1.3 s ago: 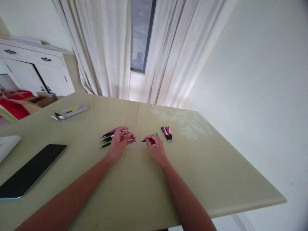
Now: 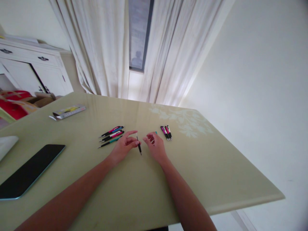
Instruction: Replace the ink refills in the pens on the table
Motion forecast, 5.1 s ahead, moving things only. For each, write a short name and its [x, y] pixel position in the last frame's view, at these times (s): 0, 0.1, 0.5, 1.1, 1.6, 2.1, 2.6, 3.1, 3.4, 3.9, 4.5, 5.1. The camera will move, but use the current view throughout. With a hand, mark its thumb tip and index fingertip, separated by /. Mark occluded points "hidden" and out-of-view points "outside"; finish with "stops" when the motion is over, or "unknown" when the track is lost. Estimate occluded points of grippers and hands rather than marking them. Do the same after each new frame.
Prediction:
teal pen: [156, 133] [156, 133] [148, 136] [140, 142] [140, 141] [141, 140] [140, 141] [140, 143] [141, 142] [142, 141] stops
black pen grip section: [140, 148] [138, 149] [128, 142] [128, 143] [126, 141] [127, 141] [128, 142] [131, 143] [133, 141] [136, 139] stops
left hand: [139, 142]/[138, 133] [139, 142]/[139, 135] [136, 140]/[137, 140] [137, 143]/[136, 138] [136, 140]/[135, 143] [136, 141]/[136, 141] [137, 143]/[136, 141] [137, 143]/[137, 142] [137, 141]/[138, 137] [134, 136]/[134, 137] [135, 138]/[134, 136] [134, 138]/[134, 142]
right hand: [144, 138]/[146, 138] [152, 137]/[152, 134] [150, 138]/[146, 135] [144, 142]/[139, 140] [143, 142]/[140, 141] [143, 141]/[141, 139] [142, 140]/[140, 140] [141, 141]/[140, 146] [144, 138]/[142, 146] [146, 136]/[144, 144] stops

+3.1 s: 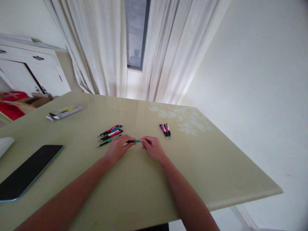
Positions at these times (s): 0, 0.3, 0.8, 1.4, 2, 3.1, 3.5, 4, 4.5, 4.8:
teal pen: [138, 141] [140, 140] [141, 139] [142, 138] [142, 138] [144, 139] [145, 140] [147, 137] [168, 131] [167, 129]
green pen: [110, 140] [110, 140] [110, 140] [110, 140] [110, 140] [110, 140] [110, 140] [110, 140] [119, 138] [130, 140]
black pen grip section: [130, 142] [132, 140] [135, 138] [136, 137] [136, 138] [139, 140] [139, 142] [137, 145] hidden hidden
left hand: [137, 142]/[136, 141] [136, 140]/[137, 136] [133, 135]/[133, 136] [134, 137]/[133, 135] [133, 137]/[133, 141] [134, 141]/[136, 144] [137, 146]/[137, 148] [138, 146]/[138, 147] [118, 139]/[119, 137] [130, 140]/[134, 139]
right hand: [141, 139]/[139, 144] [143, 136]/[142, 144] [145, 134]/[143, 142] [147, 133]/[144, 142] [147, 133]/[144, 142] [148, 132]/[145, 141] [148, 133]/[149, 141] [139, 139]/[139, 142] [169, 130]/[168, 129] [169, 129]/[170, 129]

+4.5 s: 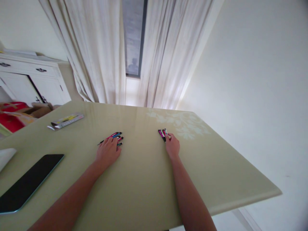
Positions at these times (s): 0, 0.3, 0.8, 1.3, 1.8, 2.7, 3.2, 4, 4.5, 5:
green pen: [119, 144] [130, 146] [140, 142] [139, 145] [138, 146] [138, 146] [138, 144] [147, 137] [151, 139] [149, 139]
black pen grip section: hidden hidden [134, 144] [132, 146] [131, 147] [132, 148] [132, 146] [127, 144] stops
left hand: [118, 146]/[118, 143] [129, 146]/[133, 145] [133, 146]/[134, 144] [130, 142]/[129, 149] [134, 147]/[133, 148] [134, 147]/[133, 151] [132, 147]/[135, 147] [130, 145]/[130, 145] [133, 145]/[131, 146] [134, 146]/[132, 148]
right hand: [167, 135]/[167, 134] [168, 134]/[169, 134] [146, 141]/[145, 143] [141, 146]/[141, 147] [141, 147]/[140, 147] [141, 146]/[140, 147] [142, 145]/[140, 145] [149, 139]/[147, 138] [153, 142]/[152, 141] [143, 144]/[142, 146]

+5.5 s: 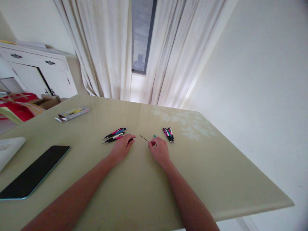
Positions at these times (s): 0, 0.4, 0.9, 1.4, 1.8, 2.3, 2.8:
black pen grip section: [131, 140] [134, 145] [137, 147] [137, 147] [134, 142] [134, 143] [137, 147]
left hand: [134, 140]/[136, 139] [139, 146]/[139, 146] [140, 147]/[141, 149] [140, 147]/[141, 148] [137, 143]/[138, 142] [137, 143]/[138, 143] [140, 149]/[141, 148]
right hand: [150, 142]/[151, 145] [140, 147]/[140, 147] [140, 149]/[139, 150] [140, 149]/[139, 150] [143, 148]/[141, 148] [140, 152]/[137, 151] [147, 145]/[147, 146]

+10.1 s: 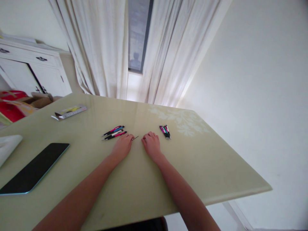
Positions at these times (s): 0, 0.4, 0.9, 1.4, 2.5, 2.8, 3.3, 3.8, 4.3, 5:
black pen grip section: [146, 135] [146, 135] [146, 135] [146, 135] [146, 135] [146, 135] [147, 137] [144, 139] [140, 141] [137, 143]
thin ink refill: [135, 137] [136, 141] [138, 141] [137, 140] [138, 143] [139, 142] [138, 139] [135, 138] [135, 140] hidden
left hand: [131, 140]/[134, 140] [130, 140]/[132, 142] [132, 141]/[132, 142] [131, 140]/[132, 142] [135, 142]/[136, 144] [137, 143]/[139, 142] [136, 139]/[139, 139] [133, 138]/[136, 139] [138, 140]/[138, 139] [137, 135]/[134, 129]
right hand: [143, 139]/[143, 140] [145, 140]/[144, 140] [145, 140]/[142, 141] [145, 140]/[143, 140] [143, 144]/[140, 144] [141, 143]/[140, 142] [150, 140]/[148, 139] [147, 140]/[144, 140] [143, 140]/[140, 140] [153, 136]/[153, 133]

